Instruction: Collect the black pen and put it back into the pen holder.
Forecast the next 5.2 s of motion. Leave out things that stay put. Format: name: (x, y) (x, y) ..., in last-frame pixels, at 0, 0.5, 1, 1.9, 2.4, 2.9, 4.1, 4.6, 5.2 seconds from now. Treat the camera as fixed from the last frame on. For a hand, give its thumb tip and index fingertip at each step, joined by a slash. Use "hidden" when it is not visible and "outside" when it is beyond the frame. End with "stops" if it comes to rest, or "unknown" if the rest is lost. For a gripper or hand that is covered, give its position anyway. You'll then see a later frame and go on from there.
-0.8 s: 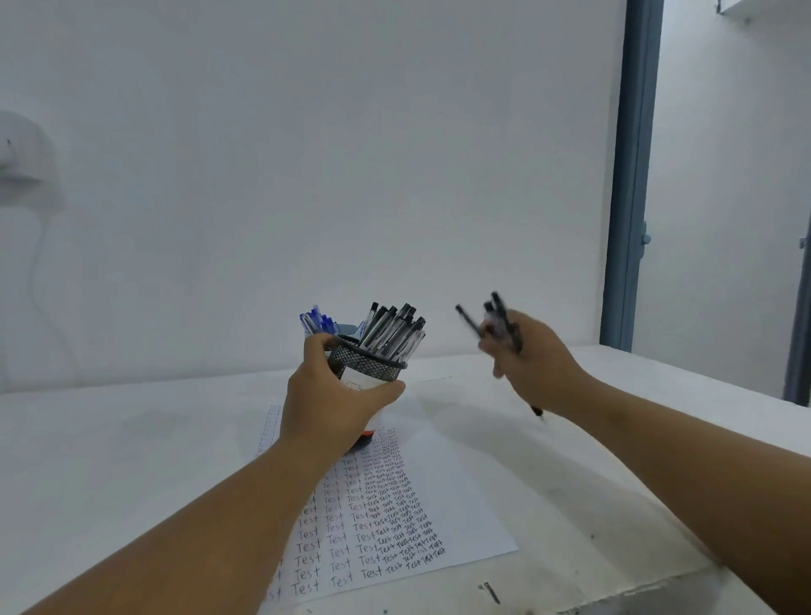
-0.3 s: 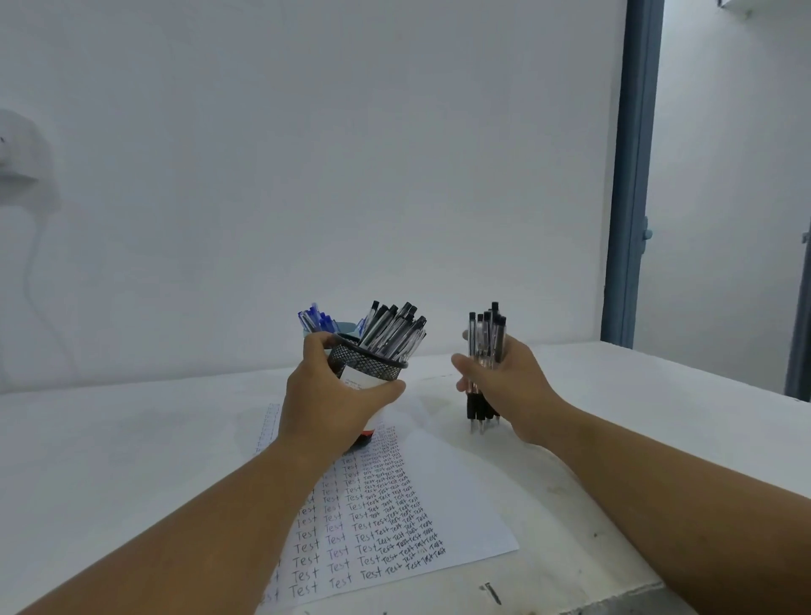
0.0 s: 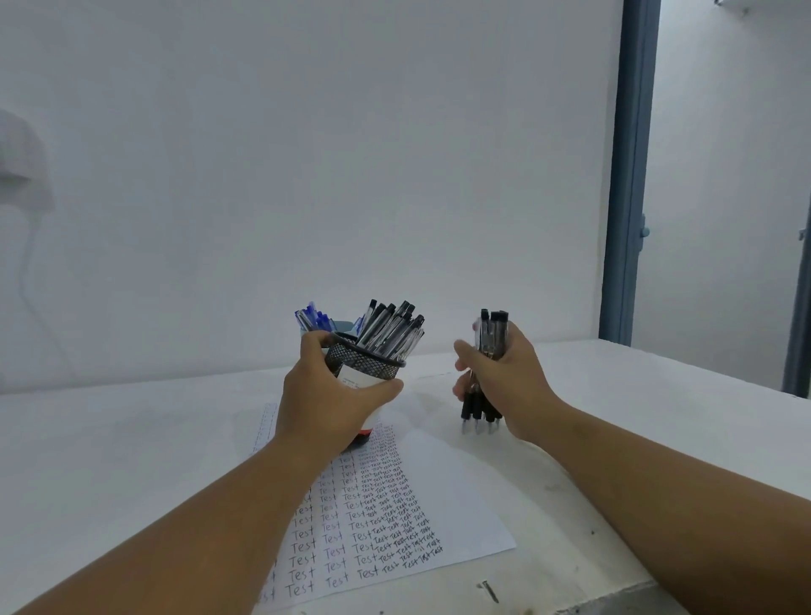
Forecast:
bunch of black pens: (487, 368) (484, 247) (400, 272) (401, 301) (379, 322) (372, 331) hidden hidden hidden
black mesh pen holder: (356, 388) (368, 392) (364, 388) (361, 389) (362, 391) (383, 402) (394, 405) (388, 404) (399, 374)
left hand: (401, 383)/(344, 337) (417, 391)/(367, 338) (417, 383)/(366, 341) (412, 379)/(352, 341) (411, 379)/(354, 340) (429, 391)/(372, 344) (421, 367)/(369, 283) (422, 393)/(377, 319) (337, 357)/(280, 327)
right hand: (458, 345)/(472, 337) (467, 202)/(471, 216) (384, 251)/(401, 244) (410, 244)/(427, 232) (367, 286)/(372, 265) (335, 322)/(382, 268) (409, 259)/(389, 271) (368, 321)/(411, 265) (379, 375)/(391, 334)

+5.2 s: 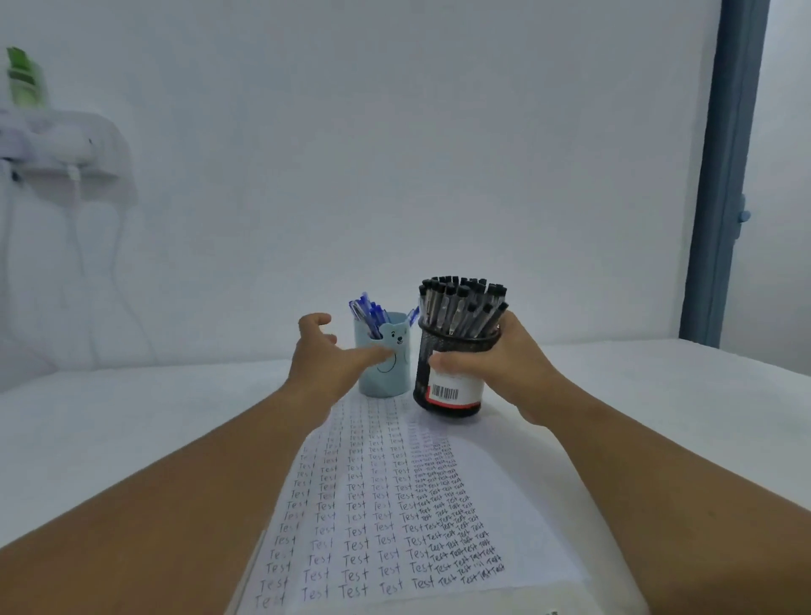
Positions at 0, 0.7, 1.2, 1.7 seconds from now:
black mesh pen holder: (454, 370) (438, 374) (424, 370) (425, 369)
light blue bear pen cup: (383, 355) (358, 358) (353, 368) (353, 366)
left hand: (390, 350)/(334, 317) (370, 366)/(334, 331) (369, 392)/(332, 336) (364, 420)/(322, 336)
right hand: (433, 371)/(446, 327) (422, 396)/(444, 333) (407, 388)/(437, 334) (410, 405)/(445, 337)

